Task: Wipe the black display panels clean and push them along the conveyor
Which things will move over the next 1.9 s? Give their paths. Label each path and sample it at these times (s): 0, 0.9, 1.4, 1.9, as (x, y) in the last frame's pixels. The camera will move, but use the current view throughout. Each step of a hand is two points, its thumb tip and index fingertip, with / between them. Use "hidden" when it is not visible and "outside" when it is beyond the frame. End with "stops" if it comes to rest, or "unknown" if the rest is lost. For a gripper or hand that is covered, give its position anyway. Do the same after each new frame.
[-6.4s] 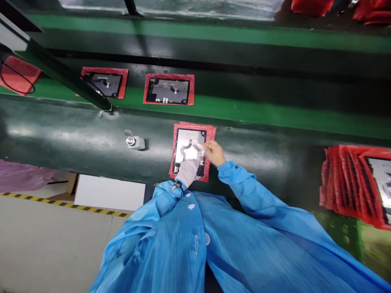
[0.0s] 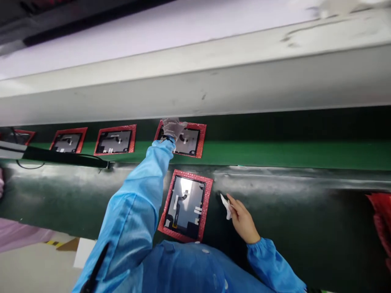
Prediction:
black display panel: (182, 140) (120, 195) stops
red bubble sleeve: (200, 142) (135, 208) stops
white wiping cloth: (226, 207) (129, 202) (185, 193) (182, 173)
left hand: (186, 126)/(183, 114) (154, 262)/(157, 251) (173, 249)/(177, 235) (182, 245)/(184, 227)
right hand: (230, 207)/(224, 196) (129, 204)/(131, 204) (181, 193)/(180, 193) (182, 186)/(178, 187)

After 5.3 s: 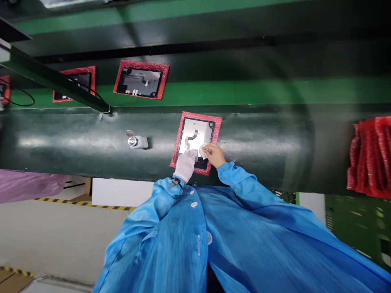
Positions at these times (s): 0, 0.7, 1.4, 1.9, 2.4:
white wiping cloth: (203, 151) (202, 152) (202, 152) (191, 150) (191, 153)
left hand: (192, 157)/(197, 150) (186, 154)/(193, 146) (201, 153)/(200, 148) (188, 169)/(194, 162) (188, 170)/(193, 162)
right hand: (204, 150)/(200, 151) (205, 151)/(201, 151) (203, 150)/(200, 151) (193, 152)/(190, 154) (195, 150)/(191, 152)

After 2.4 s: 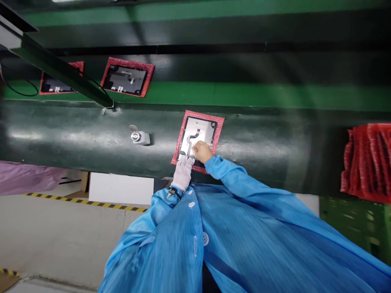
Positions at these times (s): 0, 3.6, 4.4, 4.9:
black display panel: (197, 141) (199, 149) (199, 148) (196, 143)
white wiping cloth: (192, 151) (183, 144) (187, 144) (204, 141)
left hand: (188, 168)/(193, 160) (193, 167)/(190, 168) (191, 164)/(192, 163) unknown
right hand: (196, 148)/(192, 151) (188, 144)/(182, 145) (189, 151)/(183, 150) (206, 146)/(202, 147)

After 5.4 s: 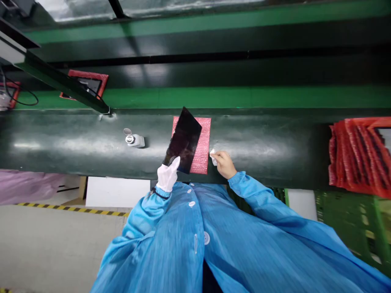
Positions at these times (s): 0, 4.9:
black display panel: (184, 140) (97, 84)
stack of panels in red sleeves: (368, 156) (190, 151)
white wiping cloth: (213, 157) (221, 132)
left hand: (181, 168)/(179, 159) (174, 148)/(171, 143)
right hand: (216, 158)/(207, 155) (207, 123)/(209, 126)

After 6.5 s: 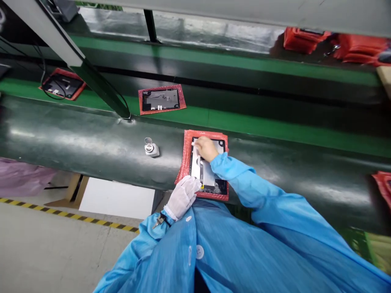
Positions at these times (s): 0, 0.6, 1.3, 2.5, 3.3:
white wiping cloth: (197, 146) (217, 146) (209, 169) (198, 160) (217, 175)
right hand: (196, 144)/(193, 147) (214, 142)/(211, 146) (211, 166)/(207, 169) (196, 167)/(193, 171) (217, 171)/(215, 176)

